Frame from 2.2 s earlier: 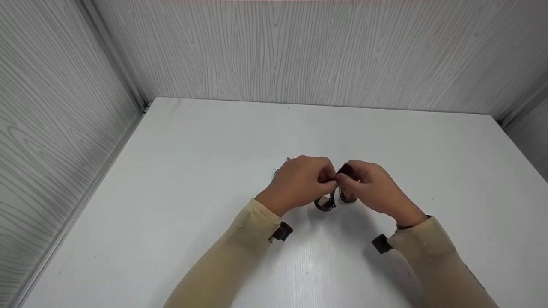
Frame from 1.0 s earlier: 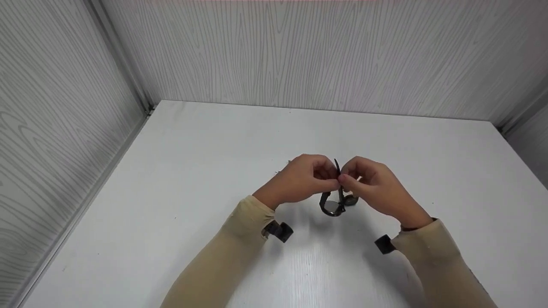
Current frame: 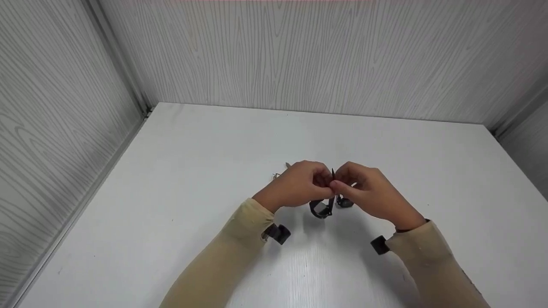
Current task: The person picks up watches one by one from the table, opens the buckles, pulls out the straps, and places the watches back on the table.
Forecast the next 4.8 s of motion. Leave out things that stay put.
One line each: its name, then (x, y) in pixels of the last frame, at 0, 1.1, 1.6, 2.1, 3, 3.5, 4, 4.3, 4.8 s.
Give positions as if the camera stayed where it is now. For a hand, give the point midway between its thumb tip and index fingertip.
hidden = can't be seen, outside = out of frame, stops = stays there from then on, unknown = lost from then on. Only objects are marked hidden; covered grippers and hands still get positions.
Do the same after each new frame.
black wristwatch with wide strap: (323, 201) (327, 200) (332, 196) (329, 197) (330, 187) (331, 188) (331, 188) (332, 188) (336, 183)
left hand: (330, 186) (330, 185) (333, 179) (335, 180) (330, 169) (331, 167) (332, 168) (331, 167) (326, 157)
right hand: (328, 181) (332, 177) (337, 171) (334, 172) (333, 169) (332, 171) (332, 173) (334, 174) (341, 171)

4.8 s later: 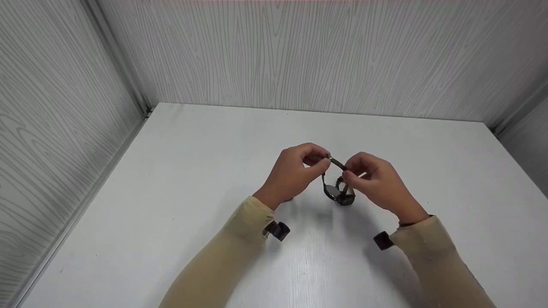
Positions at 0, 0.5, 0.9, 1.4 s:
black wristwatch with wide strap: (335, 181) (331, 179) (325, 180) (318, 187)
left hand: (325, 155) (322, 156) (317, 162) (311, 167)
right hand: (341, 169) (342, 161) (337, 165) (327, 170)

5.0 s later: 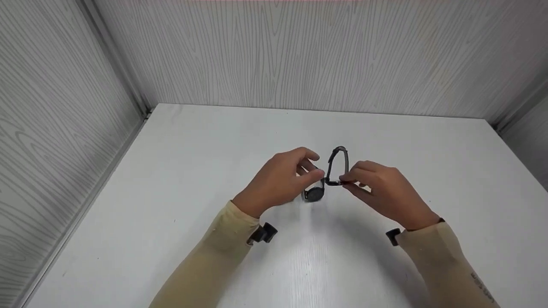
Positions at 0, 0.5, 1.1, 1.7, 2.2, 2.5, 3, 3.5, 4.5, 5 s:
dark wristwatch with narrow strap: (337, 168) (324, 178) (327, 182) (322, 193) (322, 198) (322, 197) (323, 200) stops
left hand: (317, 163) (316, 169) (319, 176) (318, 184) (318, 187) (327, 186) stops
right hand: (341, 181) (329, 193) (339, 160) (329, 177) (328, 182) (327, 181) (329, 183) stops

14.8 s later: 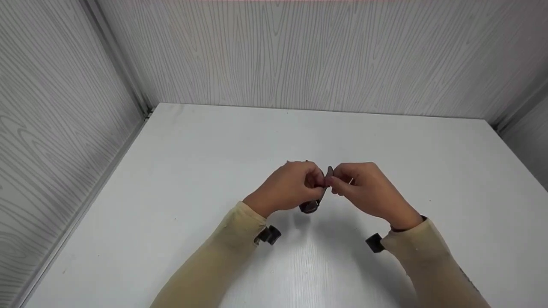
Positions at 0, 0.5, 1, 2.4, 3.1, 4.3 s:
dark wristwatch with narrow strap: (313, 198) (314, 197) (324, 196) (323, 198) (323, 189) (326, 187)
left hand: (318, 184) (320, 182) (325, 182) (332, 181) (328, 171) (328, 168)
right hand: (329, 183) (326, 175) (336, 173) (331, 175) (327, 172) (326, 171)

